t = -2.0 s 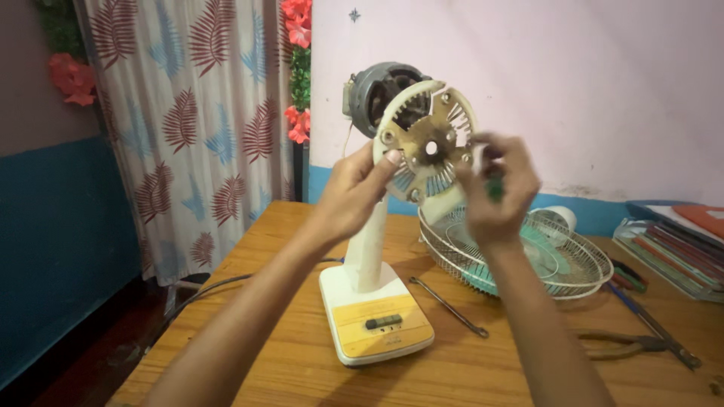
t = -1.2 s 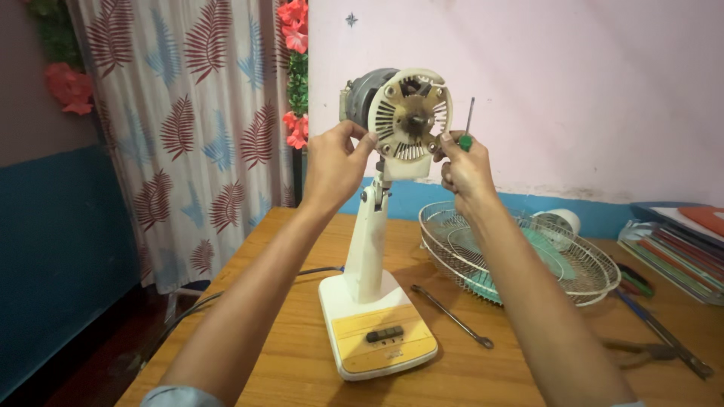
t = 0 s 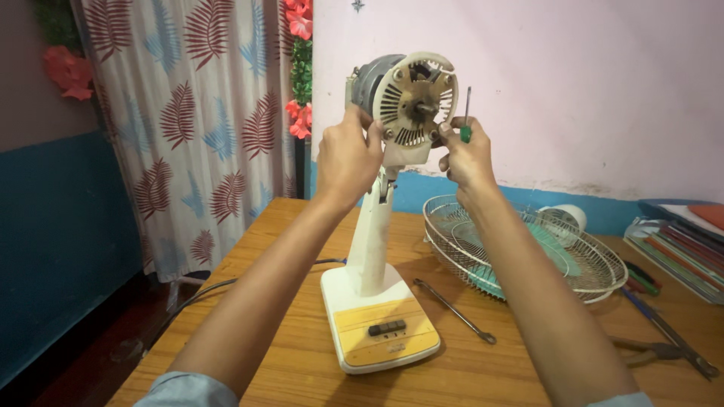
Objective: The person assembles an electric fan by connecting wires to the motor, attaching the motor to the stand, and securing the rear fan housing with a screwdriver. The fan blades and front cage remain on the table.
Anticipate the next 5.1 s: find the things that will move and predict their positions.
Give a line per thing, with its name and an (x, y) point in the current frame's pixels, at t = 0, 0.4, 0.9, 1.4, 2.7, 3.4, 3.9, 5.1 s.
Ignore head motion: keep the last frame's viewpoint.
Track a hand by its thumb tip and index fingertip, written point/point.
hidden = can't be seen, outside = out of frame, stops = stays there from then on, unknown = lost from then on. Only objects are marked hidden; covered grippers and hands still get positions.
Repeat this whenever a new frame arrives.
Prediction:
cream slotted round fan housing plate: (417, 104) (413, 104) (412, 105) (412, 105) (404, 131) (404, 131) (404, 131) (406, 103)
green-handled screwdriver: (466, 127) (467, 105) (467, 87) (450, 124) (372, 245) (343, 239) (390, 200) (438, 105)
left hand: (379, 122)/(369, 126) (389, 81)/(377, 75) (390, 82)/(376, 64) (398, 97)/(370, 101) (301, 226)/(318, 222) (327, 224)/(339, 211) (364, 215)/(369, 218) (389, 121)/(340, 63)
right hand: (443, 125)/(445, 127) (452, 100)/(447, 111) (450, 82)/(445, 93) (457, 99)/(439, 85) (353, 246)/(353, 241) (341, 258)/(349, 242) (376, 211)/(375, 201) (429, 112)/(435, 106)

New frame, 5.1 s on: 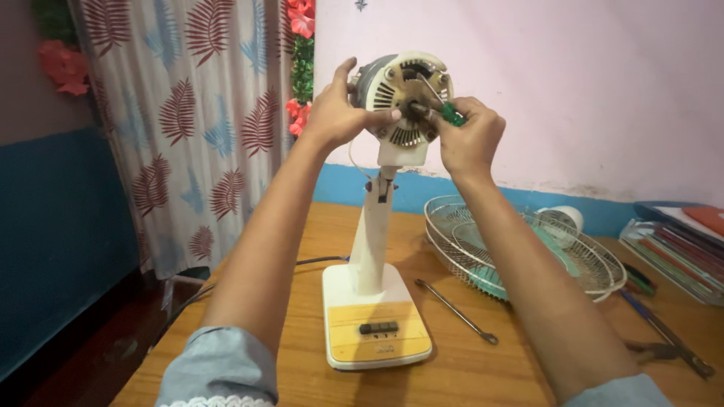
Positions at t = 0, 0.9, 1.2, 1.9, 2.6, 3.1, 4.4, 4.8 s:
green-handled screwdriver: (445, 105) (449, 100) (443, 105) (449, 109) (447, 112) (442, 109) (471, 119) (467, 134)
left hand: (396, 120)/(347, 62) (395, 123)/(365, 87) (394, 125)/(363, 88) (394, 128)/(357, 84) stops
right hand: (435, 113)/(442, 106) (430, 114)/(434, 106) (441, 112)/(442, 104) (430, 118)/(433, 105) (432, 116)/(436, 103) (440, 114)/(443, 108) (460, 122)/(483, 114) (463, 133)/(469, 133)

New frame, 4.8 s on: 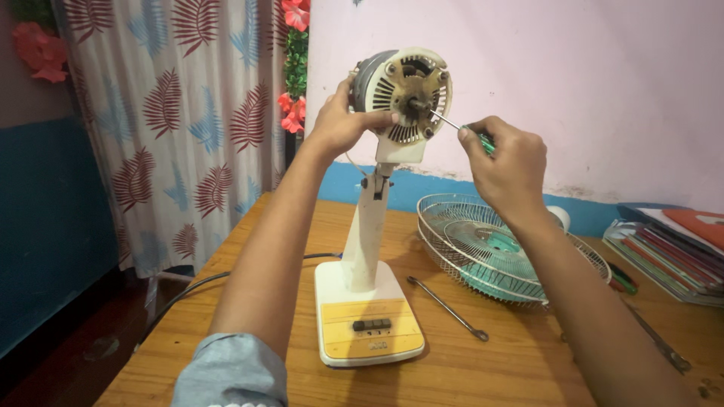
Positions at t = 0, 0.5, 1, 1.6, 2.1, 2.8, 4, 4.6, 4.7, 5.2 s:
green-handled screwdriver: (468, 133) (466, 129) (459, 125) (456, 126) (451, 115) stops
right hand: (464, 132)/(470, 132) (461, 124)/(467, 131) (465, 117)/(465, 124) (445, 132)/(461, 120) (451, 112)/(469, 126) (446, 112)/(476, 121) (449, 111)/(464, 114) (449, 131)/(472, 110) (456, 120)/(466, 109) (444, 112)/(469, 109)

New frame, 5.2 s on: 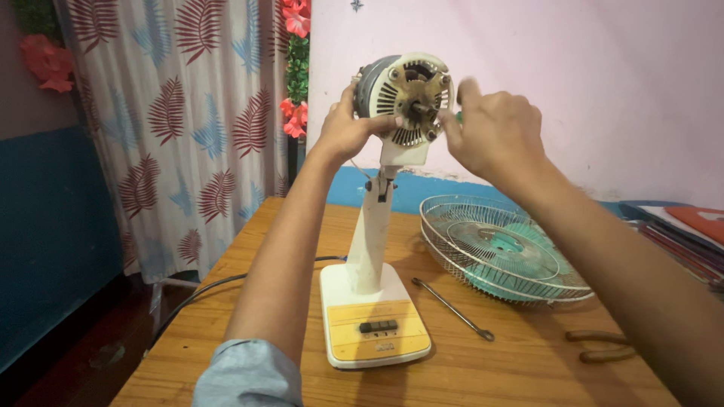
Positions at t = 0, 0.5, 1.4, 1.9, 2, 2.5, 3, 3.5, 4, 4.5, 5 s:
right hand: (447, 115)/(472, 111) (450, 116)/(485, 139) (458, 106)/(464, 121) (456, 117)/(470, 117) (456, 116)/(468, 117) (455, 119)/(469, 118) (458, 123)/(470, 120) (461, 124)/(469, 135) (431, 129)/(456, 108) (452, 126)/(466, 130) (445, 116)/(459, 105)

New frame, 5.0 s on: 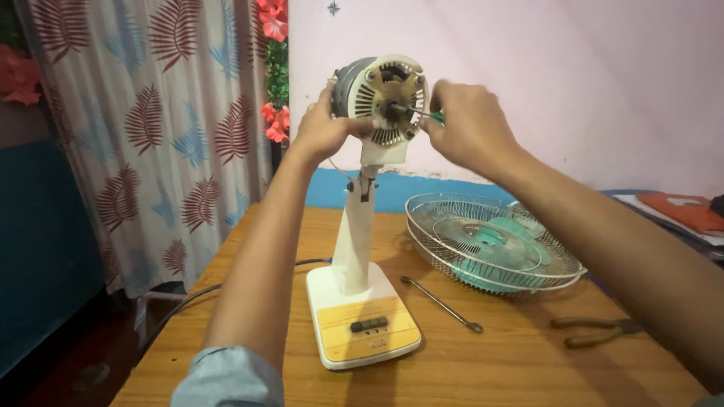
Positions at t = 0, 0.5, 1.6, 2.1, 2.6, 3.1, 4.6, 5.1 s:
left hand: (372, 128)/(333, 85) (394, 137)/(330, 80) stops
right hand: (420, 117)/(432, 106) (440, 125)/(446, 130) (427, 123)/(437, 122) (425, 122)/(433, 121) (428, 116)/(436, 116) (426, 119)/(436, 121) (426, 123)/(434, 122) (439, 127)/(450, 136)

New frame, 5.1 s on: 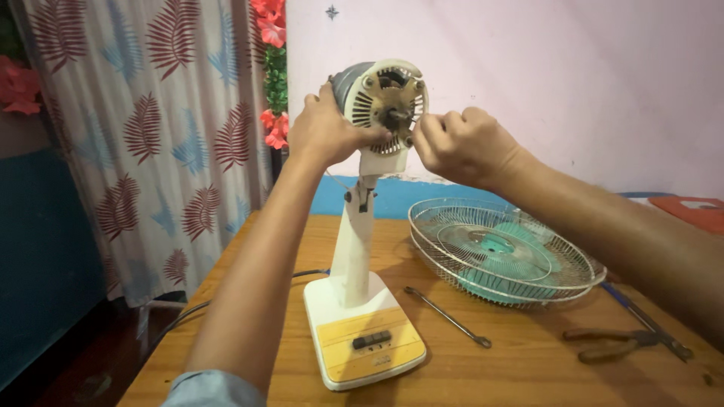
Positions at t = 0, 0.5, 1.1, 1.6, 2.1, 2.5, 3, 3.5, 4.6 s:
green-handled screwdriver: (419, 123) (421, 120) (441, 120) (440, 115) (437, 117) (428, 115) stops
right hand: (435, 131)/(446, 140) (432, 121)/(431, 129) (434, 130)/(449, 125) (439, 123)/(440, 114) (439, 125)/(441, 119) (426, 125)/(448, 131) (418, 122)/(445, 124) (425, 131)/(454, 129) (444, 117)/(466, 129)

